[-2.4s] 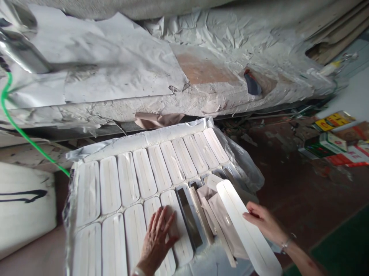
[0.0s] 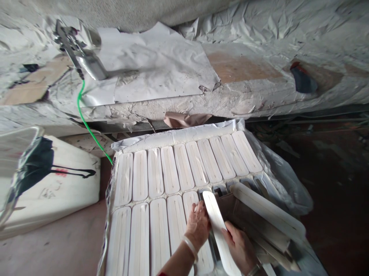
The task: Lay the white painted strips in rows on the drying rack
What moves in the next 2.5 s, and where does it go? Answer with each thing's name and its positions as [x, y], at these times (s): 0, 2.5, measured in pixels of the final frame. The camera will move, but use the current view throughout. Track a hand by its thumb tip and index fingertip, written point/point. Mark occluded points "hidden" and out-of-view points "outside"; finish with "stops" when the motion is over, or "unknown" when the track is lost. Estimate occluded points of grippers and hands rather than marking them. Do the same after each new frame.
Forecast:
white strip with beige fabric pocket: [268, 209] [271, 218]
right hand: [223, 229]/[224, 237] [263, 218]/[264, 209]

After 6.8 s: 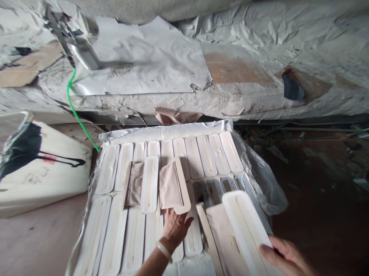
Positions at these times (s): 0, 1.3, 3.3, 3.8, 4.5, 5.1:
white strip with beige fabric pocket: [179, 185] [179, 185] [179, 185] [174, 178] [240, 206] [241, 215]
white strip with beige fabric pocket: [251, 236] [217, 227] [207, 216] stops
left hand: [190, 218]/[190, 206] [190, 204]/[192, 198] [196, 210]/[197, 194] [198, 210]/[196, 194] [198, 208]/[200, 192] [206, 203]/[209, 189]
right hand: [254, 241]/[258, 248] [217, 224]/[220, 236] [203, 203]/[207, 208] [184, 174]/[173, 175] [246, 203]/[248, 210] [239, 204]/[244, 213]

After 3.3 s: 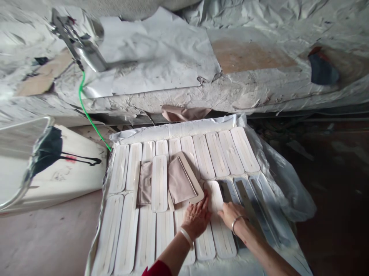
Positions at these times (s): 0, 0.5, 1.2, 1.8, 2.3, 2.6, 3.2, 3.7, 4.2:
white strip with beige fabric pocket: [189, 179] [183, 179] [261, 214] [261, 224] [261, 226] [255, 225] [243, 217] [241, 215] [241, 214]
left hand: [208, 213]/[208, 195] [209, 212]/[207, 195] [210, 211]/[211, 193] [218, 206]/[222, 191] [223, 206]/[226, 191] [226, 206]/[225, 190] [224, 207]/[225, 189] [226, 206]/[227, 190] [228, 206]/[229, 190]
right hand: [215, 205]/[220, 211] [194, 175]/[182, 175] [267, 210]/[269, 218] [258, 209]/[264, 220] [259, 211]/[263, 222] [255, 212]/[256, 220] [242, 201]/[247, 209] [237, 200]/[244, 207] [238, 200]/[245, 207]

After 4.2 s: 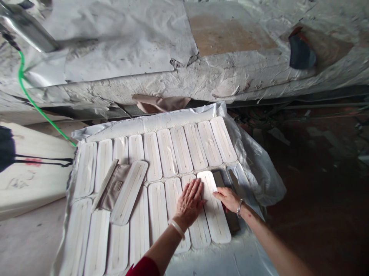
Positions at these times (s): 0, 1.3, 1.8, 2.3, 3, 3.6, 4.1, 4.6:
white strip with beige fabric pocket: [129, 192] [129, 192] [127, 197] [215, 212] [239, 198] [243, 201] [239, 187] [247, 201]
right hand: [213, 193]/[220, 199] [175, 191]/[175, 193] [118, 195]/[116, 194] [209, 218]/[218, 222] [239, 233]/[239, 227] [227, 208]/[233, 202] [242, 184]/[245, 174] [243, 189]/[251, 197]

